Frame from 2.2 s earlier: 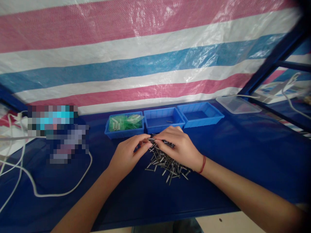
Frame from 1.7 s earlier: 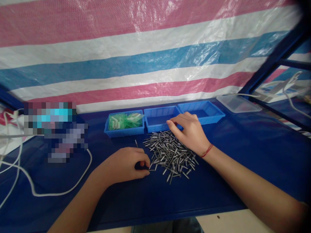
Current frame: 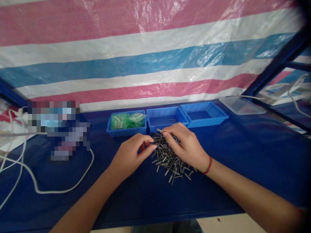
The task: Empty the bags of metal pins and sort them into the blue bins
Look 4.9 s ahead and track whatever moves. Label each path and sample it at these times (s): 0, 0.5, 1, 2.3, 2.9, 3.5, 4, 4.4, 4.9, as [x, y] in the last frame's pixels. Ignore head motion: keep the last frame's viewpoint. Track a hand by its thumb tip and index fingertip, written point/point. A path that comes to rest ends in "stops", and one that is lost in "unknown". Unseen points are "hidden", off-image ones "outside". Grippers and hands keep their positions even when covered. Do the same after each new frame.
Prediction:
small metal pin: hidden hidden hidden hidden hidden [158, 143] [157, 143] [161, 130] hidden
left hand: [154, 147]/[153, 145] [152, 156]/[150, 157] [154, 145]/[154, 146] [154, 153]/[158, 153] [153, 151]/[152, 153] [156, 147]/[157, 145] [155, 146]/[155, 144] [155, 146]/[155, 134] [162, 162]/[161, 158]
right hand: [166, 135]/[161, 136] [172, 125]/[173, 130] [161, 145]/[164, 148] [176, 119]/[179, 126] [165, 137]/[168, 144] [163, 144]/[162, 147] [162, 144]/[159, 146] [166, 134]/[165, 137] [172, 127]/[171, 128]

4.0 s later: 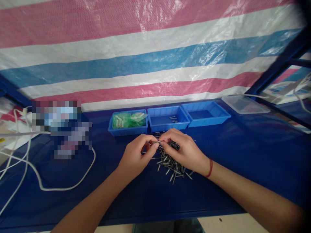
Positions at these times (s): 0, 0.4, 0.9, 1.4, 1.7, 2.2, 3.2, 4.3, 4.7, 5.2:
small metal pin: [158, 142] [162, 129] hidden hidden hidden hidden hidden hidden hidden hidden
left hand: [156, 146]/[157, 143] [156, 145]/[156, 133] [163, 161]/[162, 158] [163, 155]/[161, 156] [163, 157]/[162, 157] [158, 147]/[159, 147] [155, 144]/[158, 143] [161, 156]/[156, 154] [159, 153]/[159, 154] [153, 143]/[154, 145]
right hand: [163, 143]/[160, 145] [167, 133]/[166, 136] [173, 126]/[172, 128] [168, 134]/[167, 138] [167, 135]/[167, 139] [164, 147]/[163, 148] [162, 144]/[161, 145] [170, 129]/[168, 131] [169, 133]/[167, 136] [161, 146]/[160, 147]

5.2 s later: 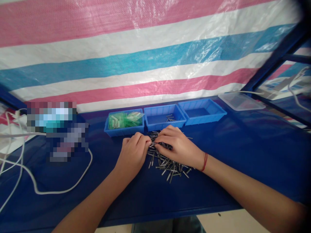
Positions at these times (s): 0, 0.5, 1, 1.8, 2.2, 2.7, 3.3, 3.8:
small metal pin: [153, 142] [154, 141] [155, 140] [167, 120] hidden hidden hidden hidden
small metal pin: hidden hidden hidden hidden hidden [148, 140] [155, 141] [154, 140]
left hand: [150, 143]/[151, 144] [151, 143]/[152, 142] [151, 143]/[152, 142] [148, 147]/[150, 147] [150, 151]/[152, 150] [147, 143]/[148, 145] [154, 146]/[155, 144] [152, 143]/[151, 142]
right hand: [157, 146]/[156, 146] [157, 145]/[154, 144] [158, 143]/[158, 142] [170, 124]/[167, 121] [166, 132]/[162, 133] [161, 139]/[159, 141] [157, 142]/[158, 145] [158, 140]/[156, 142]

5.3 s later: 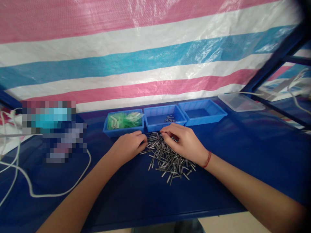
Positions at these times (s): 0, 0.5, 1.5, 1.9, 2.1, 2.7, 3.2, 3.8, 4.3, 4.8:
small metal pin: hidden [155, 141] [155, 135] hidden hidden hidden hidden hidden hidden hidden
small metal pin: hidden hidden hidden hidden hidden hidden [150, 140] [155, 141] [155, 138] [165, 122]
left hand: [147, 143]/[145, 144] [152, 144]/[152, 144] [151, 142]/[151, 139] [145, 141]/[146, 140] [146, 142]/[146, 143] [148, 142]/[147, 143] [146, 140]/[145, 142] [155, 144]/[154, 142] [153, 142]/[154, 141] [152, 142]/[154, 138]
right hand: [164, 135]/[160, 135] [157, 142]/[161, 146] [160, 138]/[158, 139] [167, 125]/[167, 127] [165, 131]/[164, 133] [162, 137]/[161, 140] [156, 146]/[154, 144] [158, 144]/[156, 147] [158, 141]/[157, 143] [167, 125]/[168, 127]

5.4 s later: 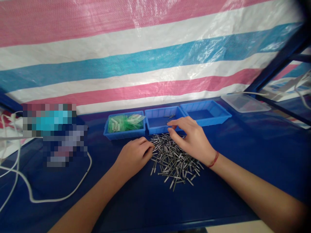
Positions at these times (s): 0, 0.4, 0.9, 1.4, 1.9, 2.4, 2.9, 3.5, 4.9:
small metal pin: hidden hidden hidden [158, 145] [159, 144] [160, 134] hidden hidden hidden
left hand: [152, 149]/[154, 150] [154, 151]/[152, 150] [151, 148]/[150, 149] [157, 148]/[157, 149] [159, 149]/[160, 148] [153, 144]/[153, 136] [151, 147]/[153, 148] [153, 147]/[154, 146] [158, 145]/[157, 143]
right hand: [170, 131]/[167, 128] [168, 135]/[165, 134] [164, 140]/[163, 143] [161, 144]/[162, 148] [163, 146]/[164, 151] [166, 137]/[164, 138] [175, 124]/[176, 127] [170, 131]/[169, 135] [160, 147]/[157, 148]

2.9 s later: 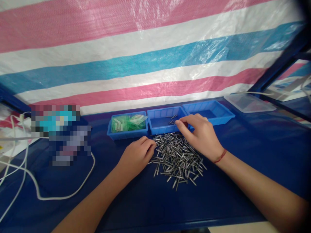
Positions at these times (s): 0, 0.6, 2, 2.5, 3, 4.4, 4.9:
small metal pin: hidden hidden [162, 143] [162, 141] [174, 119] hidden hidden
left hand: [154, 147]/[156, 148] [156, 147]/[157, 146] [161, 145]/[160, 143] [160, 145]/[160, 143] [156, 146]/[158, 146] [160, 145]/[161, 142] [160, 144]/[160, 143]
right hand: [177, 124]/[178, 127] [173, 131]/[172, 135] [163, 147]/[160, 148] [165, 143]/[166, 145] [176, 120]/[175, 116] [162, 147]/[160, 148] [163, 145]/[161, 148]

